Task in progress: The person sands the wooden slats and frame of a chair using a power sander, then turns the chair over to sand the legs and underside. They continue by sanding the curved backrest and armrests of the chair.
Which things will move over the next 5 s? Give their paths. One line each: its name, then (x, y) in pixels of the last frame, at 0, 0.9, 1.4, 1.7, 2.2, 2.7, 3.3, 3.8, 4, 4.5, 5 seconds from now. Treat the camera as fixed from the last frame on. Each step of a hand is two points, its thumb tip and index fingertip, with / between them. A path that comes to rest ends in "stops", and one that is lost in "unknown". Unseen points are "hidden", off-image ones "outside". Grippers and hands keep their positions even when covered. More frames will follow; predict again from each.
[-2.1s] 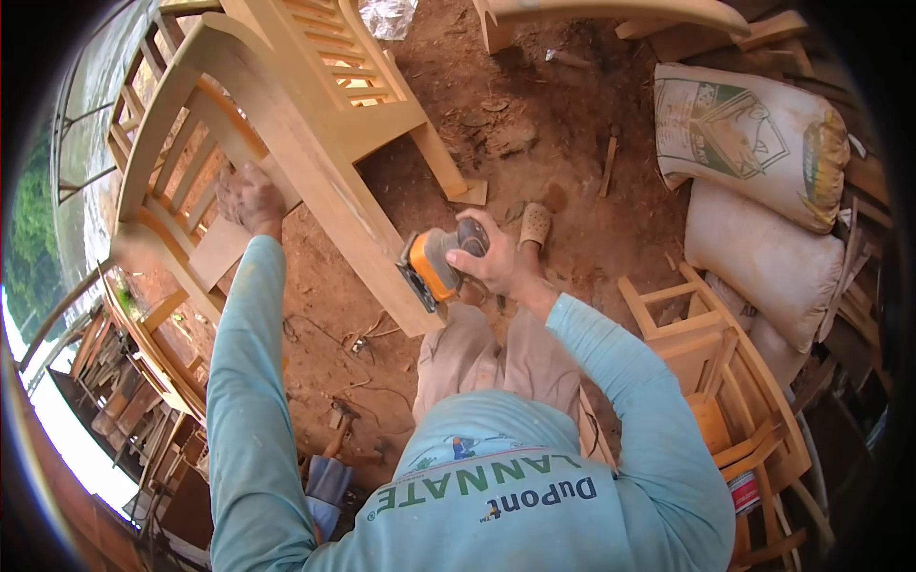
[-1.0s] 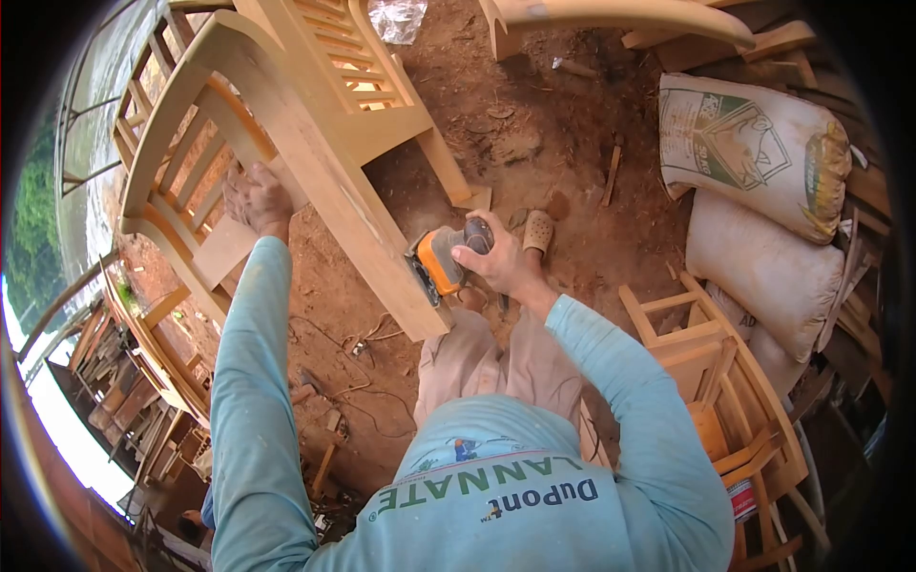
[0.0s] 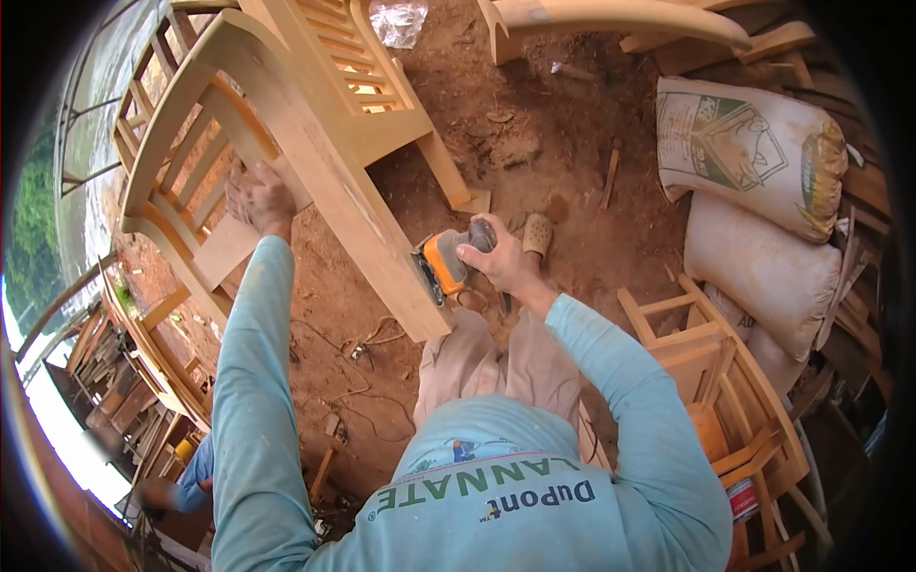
orange and grey power sander: (451, 260) (446, 262) (460, 288) (467, 285) (471, 297) (451, 270) (393, 157) (416, 200) (394, 162) (431, 223) (445, 254)
right hand: (460, 249)/(476, 220) (457, 256)/(472, 222) (470, 283)/(484, 249) (477, 279)/(492, 251) (480, 291)/(495, 263) (461, 262)/(477, 231) (398, 142)/(421, 122) (421, 185)/(441, 160) (400, 150)/(423, 128) (436, 210)/(454, 186) (452, 243)/(467, 219)

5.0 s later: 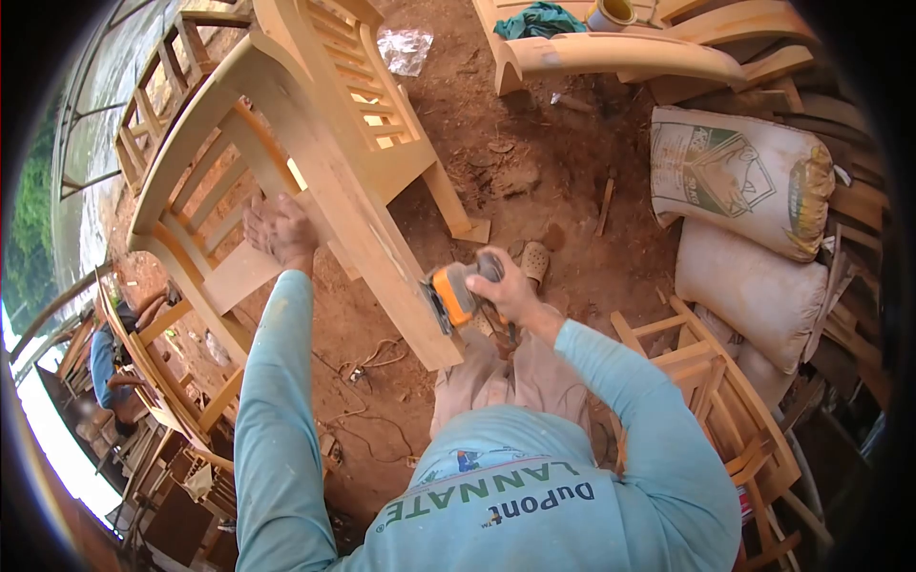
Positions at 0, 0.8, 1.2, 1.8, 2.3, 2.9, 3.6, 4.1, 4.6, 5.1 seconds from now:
orange and grey power sander: (461, 290) (438, 243) (407, 182) (361, 100) (410, 179) (402, 169) (381, 133) (385, 140) (397, 159) (387, 143)
right hand: (468, 281)/(480, 257) (448, 231)/(461, 209) (411, 165)/(427, 145) (362, 78)/(381, 71) (413, 160)/(426, 147) (405, 149)/(422, 138) (385, 113)/(403, 104) (387, 119)/(405, 107) (398, 138)/(413, 125) (390, 125)/(406, 110)

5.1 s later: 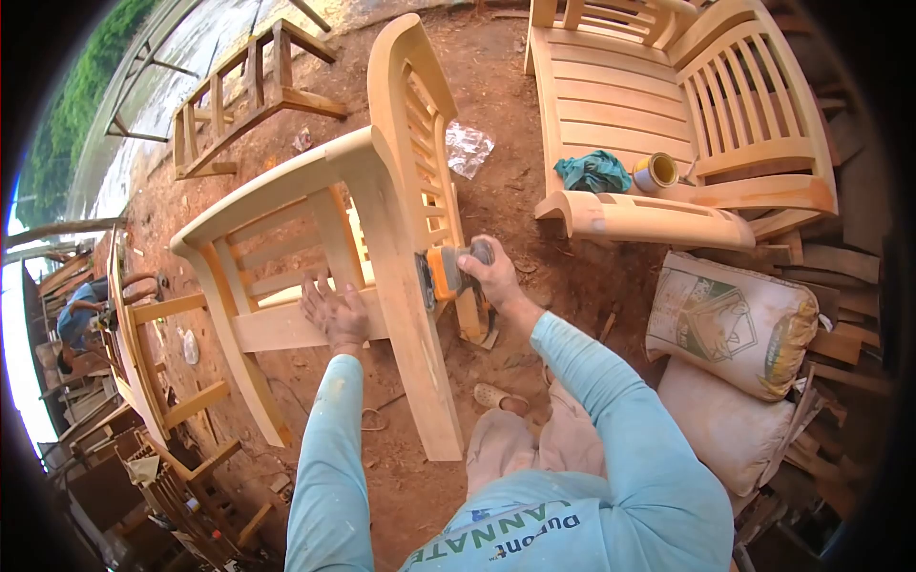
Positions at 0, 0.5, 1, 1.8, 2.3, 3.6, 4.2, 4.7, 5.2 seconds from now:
orange and grey power sander: (451, 270) (463, 324) (450, 274) (464, 340) (468, 356) (427, 161) (419, 146) stops
right hand: (460, 259)/(473, 244) (470, 314)/(483, 295) (462, 262)/(474, 248) (473, 331)/(485, 312) (476, 346)/(487, 327) (433, 145)/(444, 135) (423, 129)/(434, 114) (431, 138)/(441, 124) (427, 130)/(436, 121)

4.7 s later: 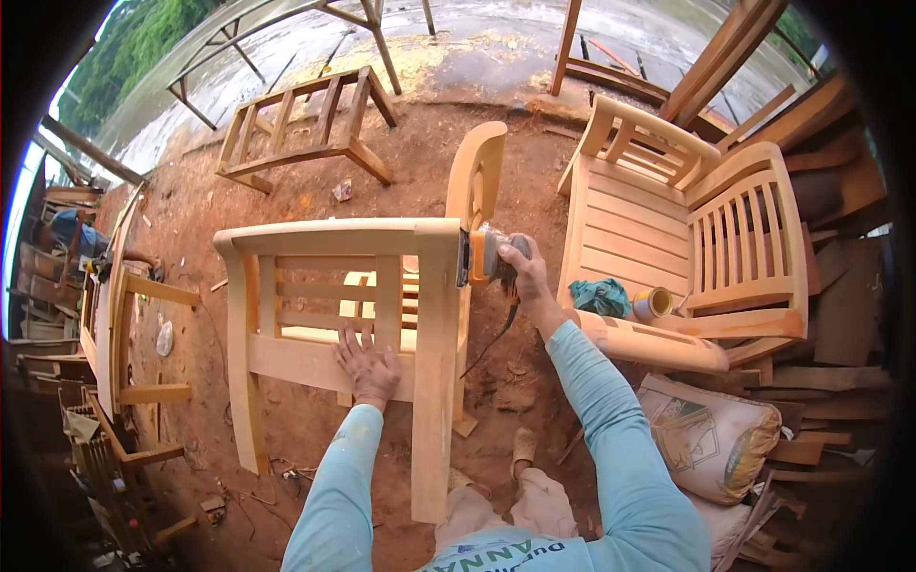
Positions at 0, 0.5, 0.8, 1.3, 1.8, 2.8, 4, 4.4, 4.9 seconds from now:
orange and grey power sander: (491, 256) (491, 252) (490, 246) (486, 222) (489, 229) (487, 228) (485, 219) (486, 252) (486, 297)
right hand: (504, 246)/(509, 235) (506, 240)/(510, 232) (505, 233)/(507, 229) (506, 210)/(503, 216) (508, 217)/(504, 220) (506, 217)/(503, 220) (505, 206)/(501, 213) (505, 237)/(499, 243) (503, 285)/(502, 290)

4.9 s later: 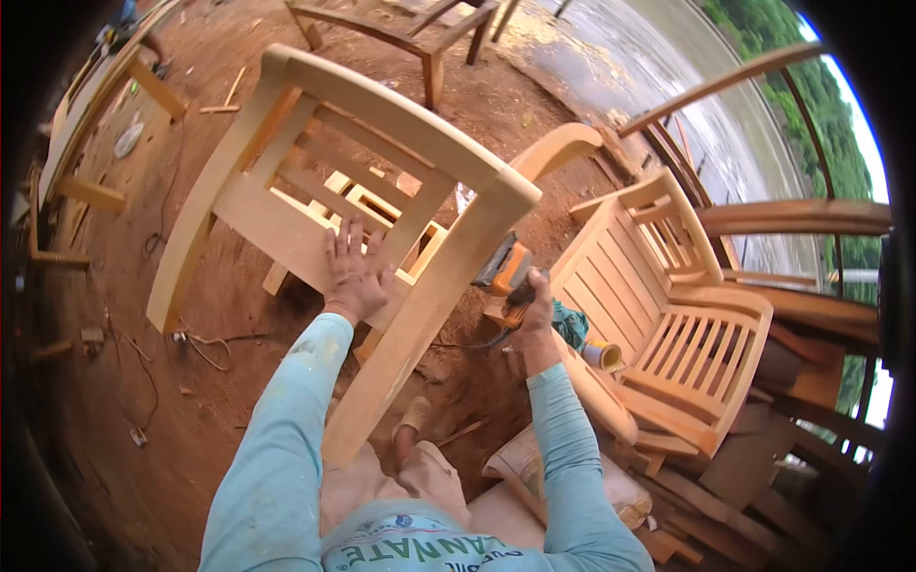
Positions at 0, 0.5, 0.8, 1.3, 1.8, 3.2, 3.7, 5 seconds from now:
orange and grey power sander: (508, 272) (489, 292) (517, 253) (549, 220) (484, 297) (540, 248) (522, 275) (488, 315)
right hand: (532, 272)/(525, 274) (511, 293)/(510, 287) (539, 256)/(536, 249) (570, 226)/(573, 220) (507, 300)/(505, 291) (567, 245)/(549, 247) (550, 275)/(531, 275) (518, 320)/(505, 302)

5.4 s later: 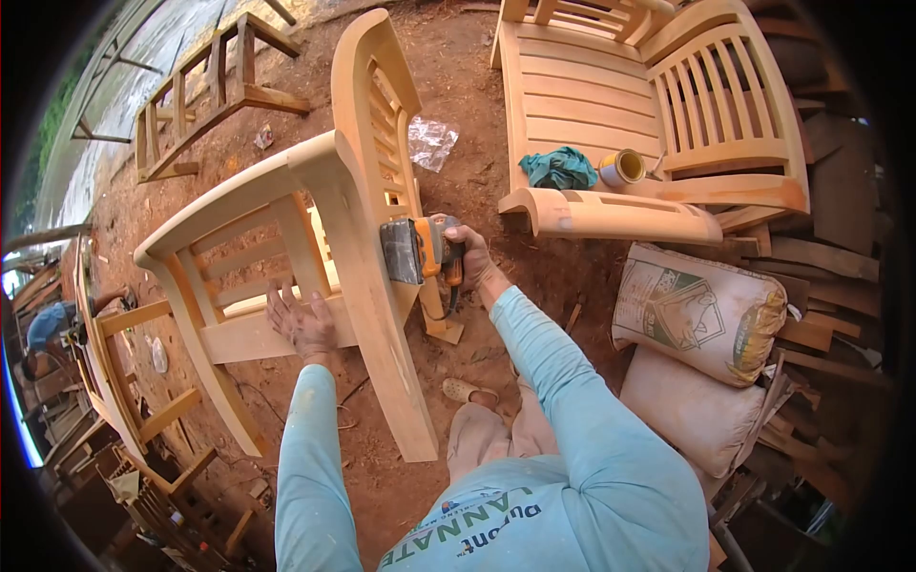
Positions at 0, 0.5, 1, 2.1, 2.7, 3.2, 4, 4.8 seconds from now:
orange and grey power sander: (421, 247) (416, 226) (408, 202) (389, 139) (375, 118) (345, 130) (349, 172) (358, 174)
right hand: (450, 228)/(430, 222) (443, 205)/(426, 200) (435, 178)/(417, 173) (407, 110)/(392, 108) (388, 87)/(374, 77) (368, 127)/(353, 80) (378, 187)/(362, 137) (369, 188)/(380, 136)

